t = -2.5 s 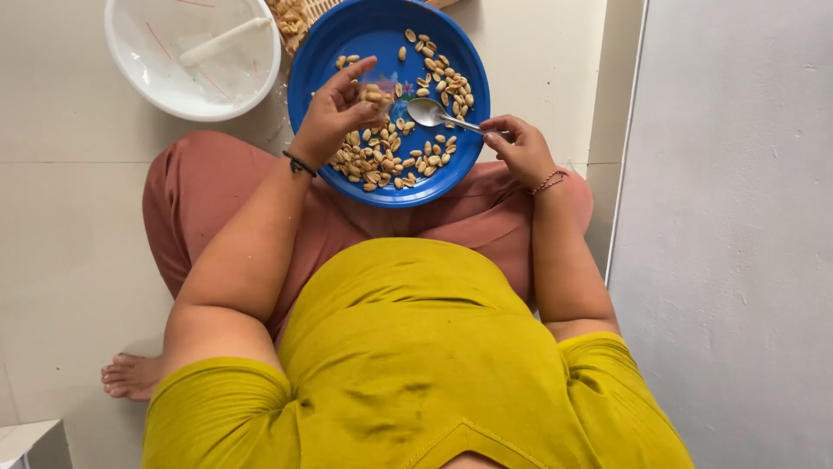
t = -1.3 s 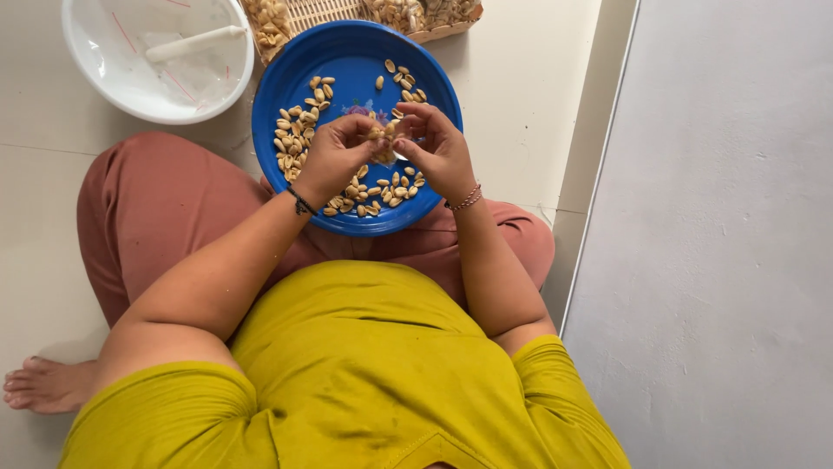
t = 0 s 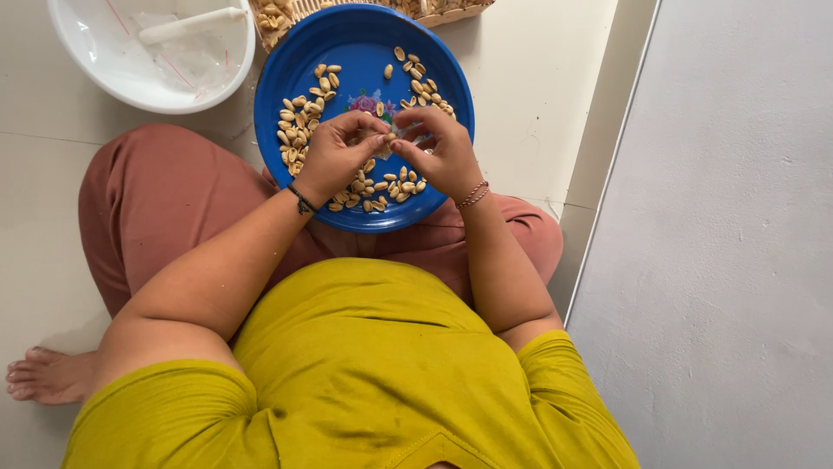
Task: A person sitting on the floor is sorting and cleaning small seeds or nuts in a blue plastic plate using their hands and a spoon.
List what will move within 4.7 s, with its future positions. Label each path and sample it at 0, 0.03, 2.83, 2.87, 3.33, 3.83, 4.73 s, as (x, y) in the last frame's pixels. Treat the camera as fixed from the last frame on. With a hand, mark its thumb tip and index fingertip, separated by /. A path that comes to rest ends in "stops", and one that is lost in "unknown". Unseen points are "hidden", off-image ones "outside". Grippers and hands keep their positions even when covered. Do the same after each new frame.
right hand: (392, 141)/(396, 120) (393, 138)/(395, 123) (373, 141)/(363, 125) (373, 141)/(363, 125) (369, 145)/(359, 128) (378, 152)/(369, 136) (407, 158)/(405, 147)

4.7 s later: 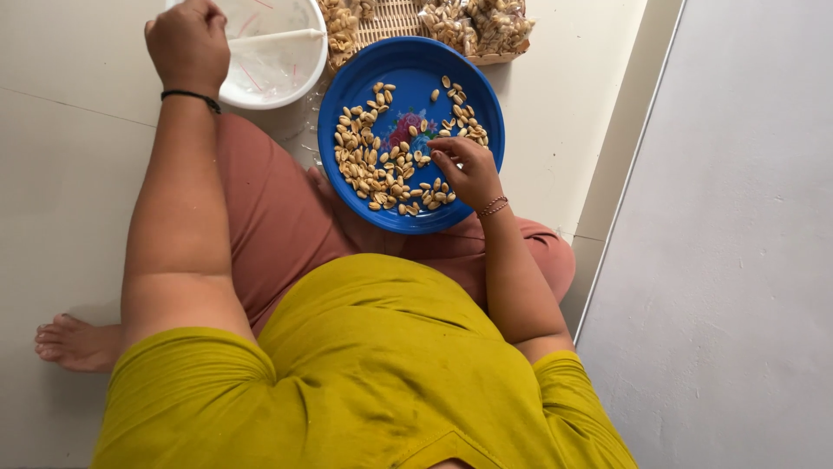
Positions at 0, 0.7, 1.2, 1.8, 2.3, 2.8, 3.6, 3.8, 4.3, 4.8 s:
small clear plastic bag: hidden hidden hidden hidden (334, 88) (431, 125) (436, 155) (430, 153) (433, 158) (434, 159)
left hand: (212, 18)/(220, 24) (406, 131)/(408, 131) (198, 23)/(203, 21) (291, 60)/(284, 56) (306, 55)/(311, 55) (412, 126)/(412, 123) (435, 160)/(432, 159) (427, 153)/(426, 157) (430, 158)/(430, 161) (429, 159)/(432, 164)
right hand: (432, 154)/(431, 144) (441, 138)/(432, 132) (433, 151)/(430, 140) (433, 149)/(430, 140) (430, 154)/(425, 142) (452, 140)/(442, 138) (435, 154)/(445, 173) (431, 161)/(430, 170) (431, 165)/(435, 175) (430, 168)/(437, 171)

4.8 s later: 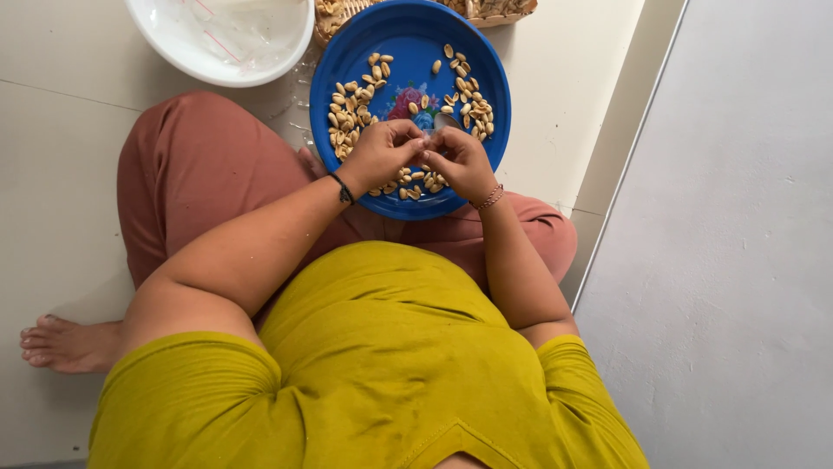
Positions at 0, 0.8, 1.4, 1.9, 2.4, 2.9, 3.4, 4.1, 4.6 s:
small clear plastic bag: (426, 143) (425, 146) (419, 144) (418, 148) (419, 153) (418, 157) (423, 147) (417, 158) (412, 158)
left hand: (421, 143)/(424, 149) (416, 142)/(418, 152) (409, 148)/(409, 156) (413, 154)/(409, 159) (420, 158)/(427, 133) (421, 158)/(422, 139) (431, 158)/(436, 111) (425, 155)/(427, 144) (428, 153)/(420, 145)

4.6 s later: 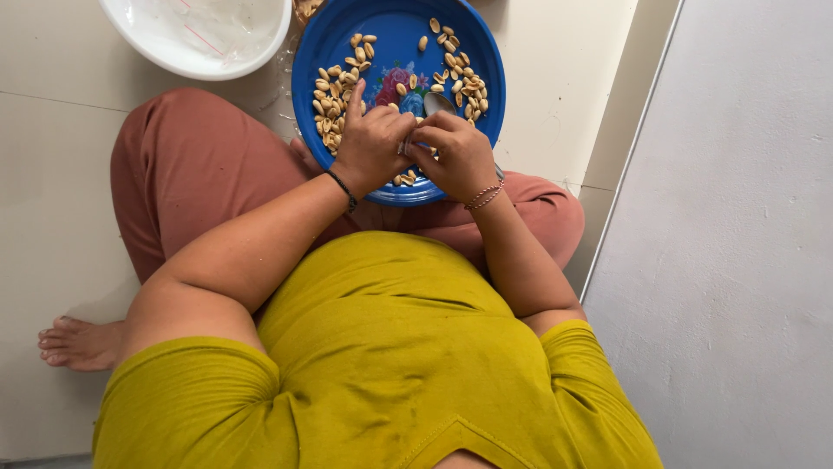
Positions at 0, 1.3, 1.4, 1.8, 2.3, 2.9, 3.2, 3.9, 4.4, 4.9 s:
metal spoon: (445, 109) (396, 56) (391, 79) (433, 131) (423, 150) (430, 149) (452, 125) (435, 119) (425, 126) (422, 120)
small clear plastic bag: (404, 145) (332, 74) (331, 73) (335, 75) (350, 88) (362, 98) (373, 105) (390, 119) (401, 124) (399, 115)
left hand: (420, 139)/(412, 131) (364, 61)/(334, 60) (365, 60)/(334, 58) (367, 66)/(340, 63) (377, 77)/(353, 78) (382, 87)/(365, 88) (388, 97)/(373, 94) (394, 111)/(391, 101) (415, 128)/(404, 104) (403, 116)/(399, 101)
right hand: (409, 146)/(411, 141) (428, 57)/(425, 59) (418, 73)/(414, 75) (471, 131)/(467, 130) (449, 153)/(445, 149) (455, 149)/(451, 142) (480, 128)/(480, 119) (464, 114)/(465, 104) (442, 112)/(446, 103) (443, 108)/(458, 108)

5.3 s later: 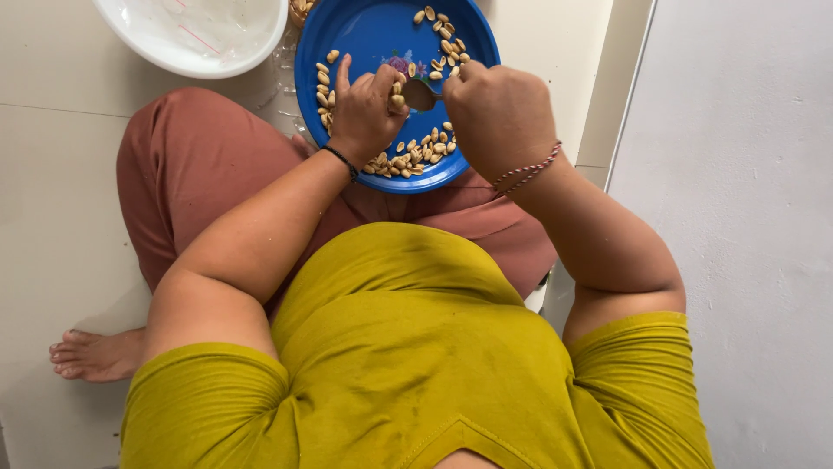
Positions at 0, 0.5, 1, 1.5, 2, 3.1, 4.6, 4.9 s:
metal spoon: (432, 95) (424, 98) (446, 98) (406, 115) (410, 117) (475, 134) (398, 94) (428, 91)
small clear plastic bag: (397, 98) (391, 99) (390, 95) (389, 102) (392, 101) (361, 87) (382, 93) (378, 93)
left hand: (399, 99)/(399, 82) (400, 102)/(394, 80) (405, 96)/(393, 82) (412, 99)/(394, 89) (410, 102)/(397, 91) (380, 74)/(366, 69) (386, 89)/(379, 72) (388, 86)/(379, 74)
right hand: (462, 92)/(467, 89) (449, 111)/(447, 95) (466, 114)/(465, 103) (422, 131)/(424, 129) (423, 131)/(423, 127) (498, 112)/(491, 121) (409, 97)/(414, 93) (441, 101)/(446, 88)

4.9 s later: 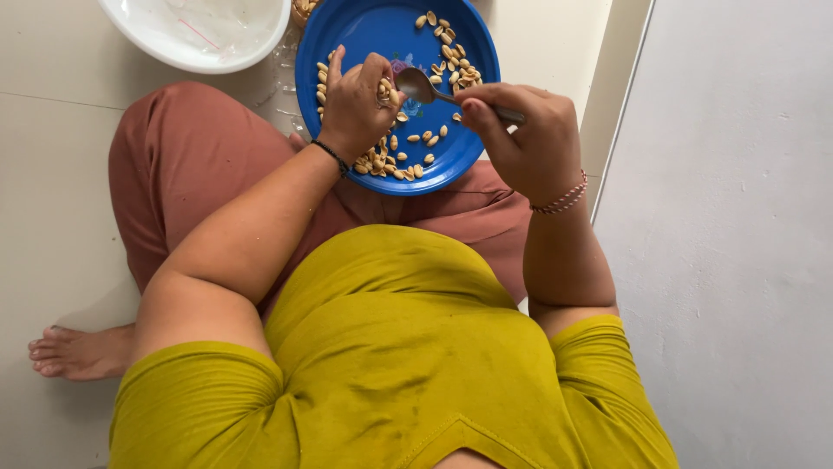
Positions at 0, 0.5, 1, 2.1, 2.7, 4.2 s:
metal spoon: (445, 98) (415, 113) (427, 109) (428, 88) (422, 114) (432, 104)
small clear plastic bag: (387, 95) (386, 98) (385, 98) (374, 87) (369, 90) (382, 96)
right hand: (458, 108)/(463, 95) (430, 131)/(432, 123) (442, 124)/(445, 113) (457, 96)/(454, 89) (447, 98)/(435, 104) (454, 114)/(452, 104)

